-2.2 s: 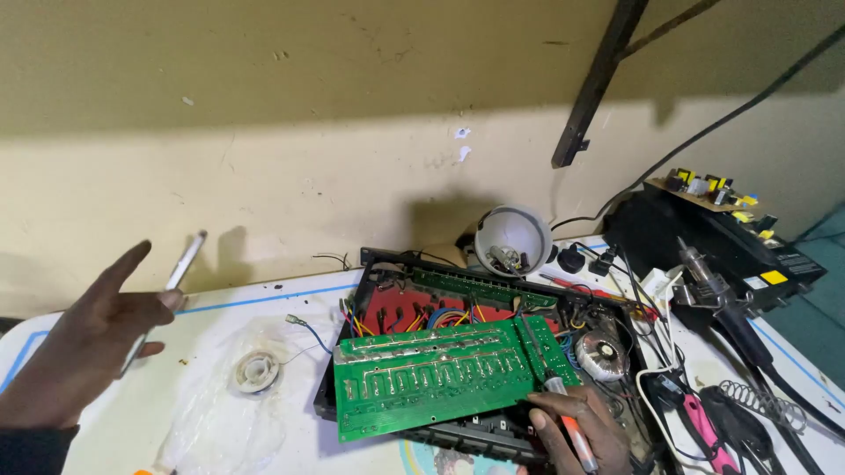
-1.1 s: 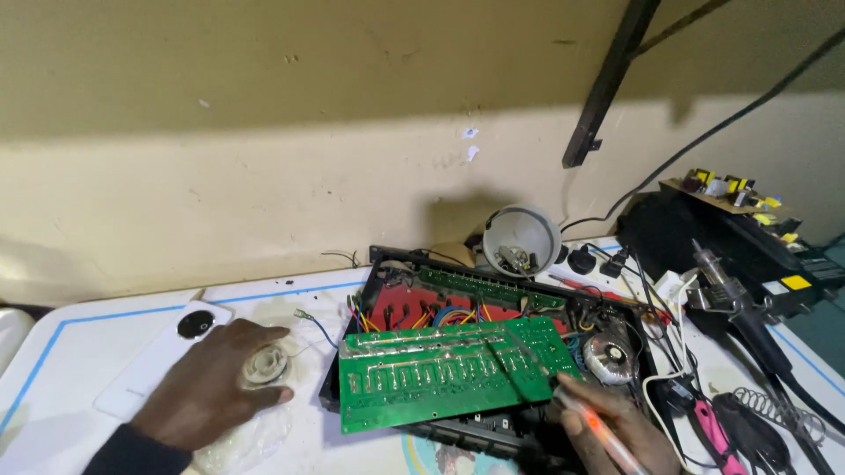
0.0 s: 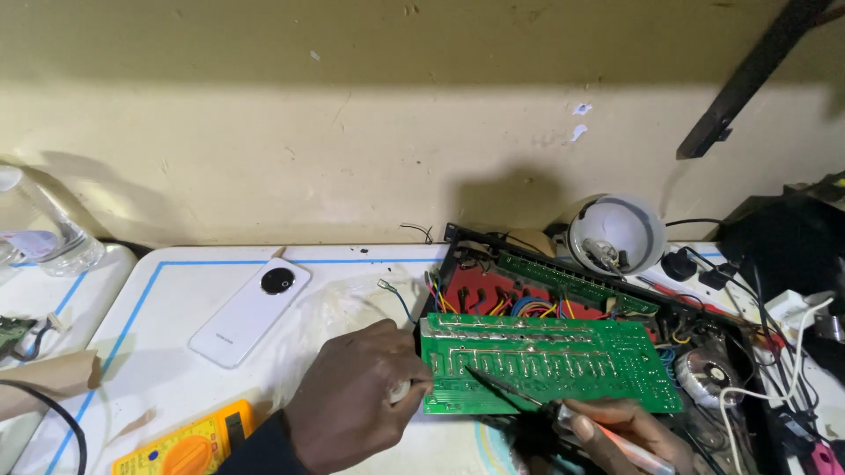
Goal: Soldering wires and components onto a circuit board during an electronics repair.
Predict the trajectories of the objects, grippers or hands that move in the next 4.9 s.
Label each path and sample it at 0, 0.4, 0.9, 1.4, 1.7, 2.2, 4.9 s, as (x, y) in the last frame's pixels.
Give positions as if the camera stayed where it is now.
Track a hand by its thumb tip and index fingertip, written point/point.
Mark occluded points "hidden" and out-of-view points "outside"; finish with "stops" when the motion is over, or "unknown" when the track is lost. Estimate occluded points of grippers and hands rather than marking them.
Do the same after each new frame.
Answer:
solder wire spool: (399, 392) (406, 393) hidden hidden hidden (414, 391) (367, 354)
left hand: (429, 386)/(424, 393) (423, 383)/(418, 389) (428, 378)/(413, 390) (432, 379)/(418, 388) (430, 385)/(420, 391) (433, 370)/(429, 380) (491, 412)/(497, 362)

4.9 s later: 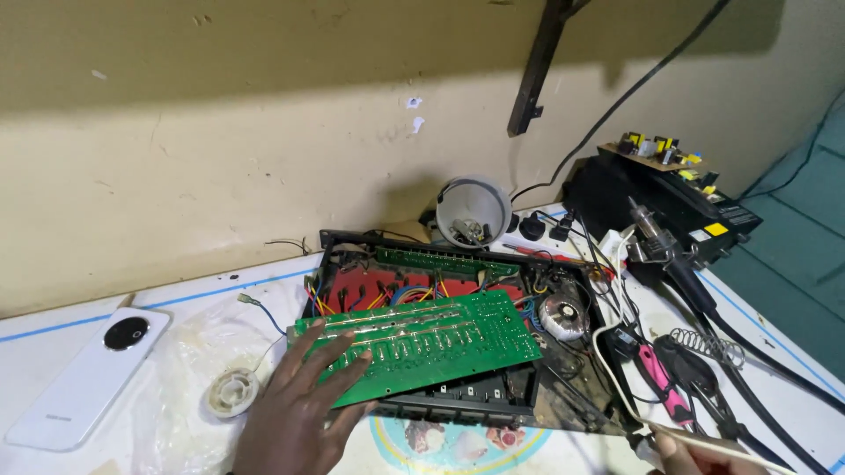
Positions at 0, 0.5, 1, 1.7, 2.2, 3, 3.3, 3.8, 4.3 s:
solder wire spool: (232, 393) (232, 393) (232, 393) (196, 371) (256, 403) (266, 403) stops
soldering iron with orange-lit handle: hidden (600, 416) (538, 402) (444, 382) (430, 381) (430, 374) stops
left hand: (373, 405)/(370, 356) (376, 400)/(373, 353) (278, 384)/(279, 337) (227, 366)/(239, 349) (291, 383)/(298, 377) (299, 387)/(305, 380) stops

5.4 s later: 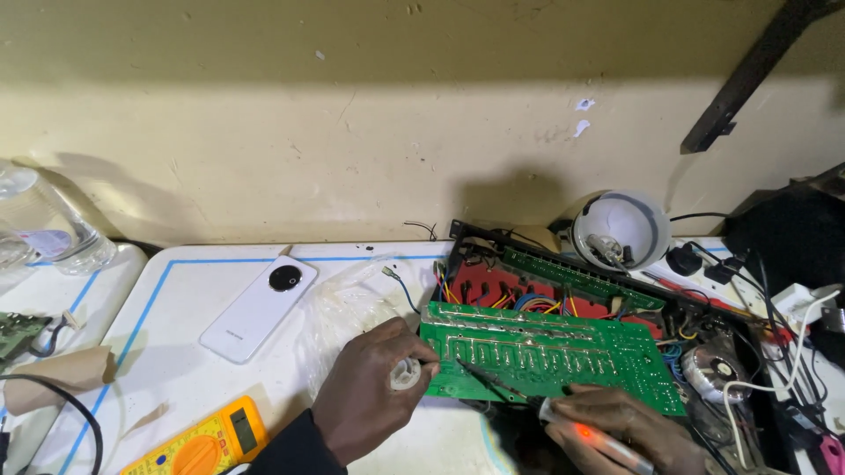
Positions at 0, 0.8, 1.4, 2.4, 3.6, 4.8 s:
soldering iron with orange-lit handle: (552, 412) (513, 429) (508, 431) (554, 390) (559, 380) (534, 417)
right hand: (563, 440)/(561, 405) (511, 434)/(525, 471) (507, 459)/(501, 439) (567, 395)/(558, 398) (569, 378)/(560, 382) (544, 427)/(541, 427)

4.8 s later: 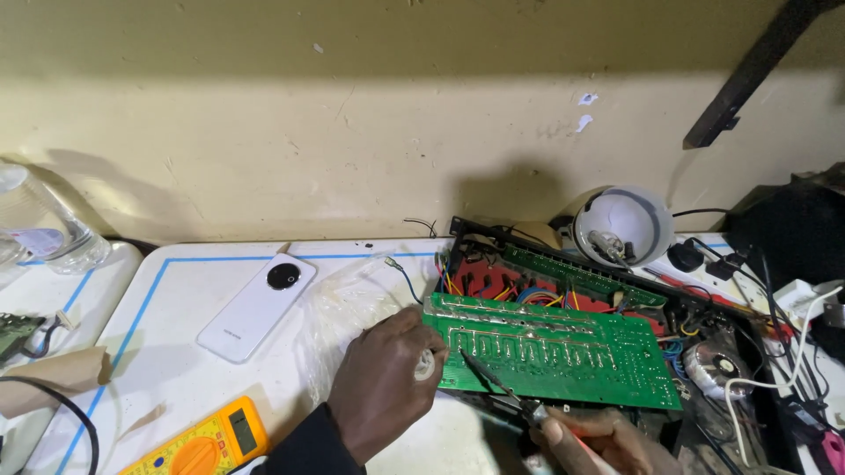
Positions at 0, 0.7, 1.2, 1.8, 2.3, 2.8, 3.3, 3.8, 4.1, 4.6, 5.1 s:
solder wire spool: (424, 365) (421, 361) (421, 362) (421, 362) (420, 363) (427, 365) (433, 368) (419, 351) stops
soldering iron with orange-lit handle: (539, 414) (541, 413) (564, 373) (551, 332) (551, 330) (551, 331) (557, 343) (556, 386) (543, 406) (550, 392) (547, 389)
right hand: (550, 425)/(546, 424) (548, 420)/(548, 423) (570, 375)/(565, 367) (562, 329)/(556, 331) (563, 326)/(550, 323) (563, 331)/(551, 325) (568, 349)/(558, 338) (563, 412)/(544, 392) (550, 436)/(534, 409) (555, 404)/(554, 384) (555, 397)/(550, 383)

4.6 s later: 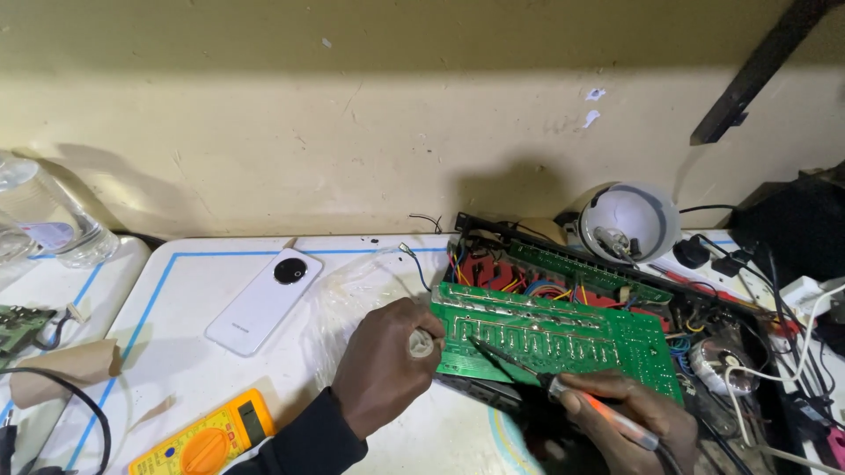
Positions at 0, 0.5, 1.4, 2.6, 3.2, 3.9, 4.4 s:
soldering iron with orange-lit handle: (557, 387) (554, 384) (552, 383) (532, 408) (525, 416) (533, 407) (542, 401)
right hand: (562, 399)/(562, 379) (562, 392)/(557, 378) (558, 394)/(552, 377) (524, 421)/(526, 408) (524, 423)/(517, 408) (527, 425)/(526, 412) (546, 405)/(545, 395)

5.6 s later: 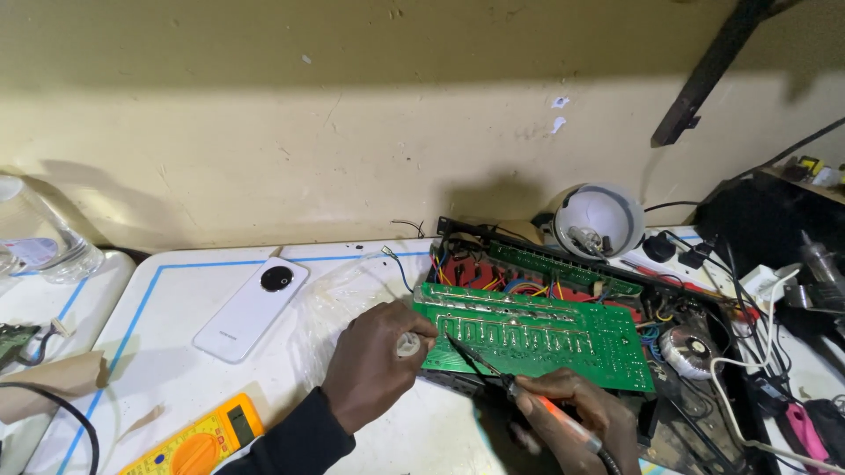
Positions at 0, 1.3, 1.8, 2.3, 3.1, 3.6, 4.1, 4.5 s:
solder wire spool: (408, 344) (496, 459) (496, 459) (496, 459) (494, 455) (492, 453) (503, 459) (512, 440)
soldering iron with orange-lit handle: (520, 389) hidden hidden outside (654, 472) outside (592, 433) (637, 409)
left hand: (422, 341)/(435, 343) (470, 380)/(470, 347) (464, 378)/(467, 342) (469, 378)/(469, 350) outside/(527, 447) (517, 468)/(499, 445) (540, 468)/(544, 467) (539, 448)/(553, 419)

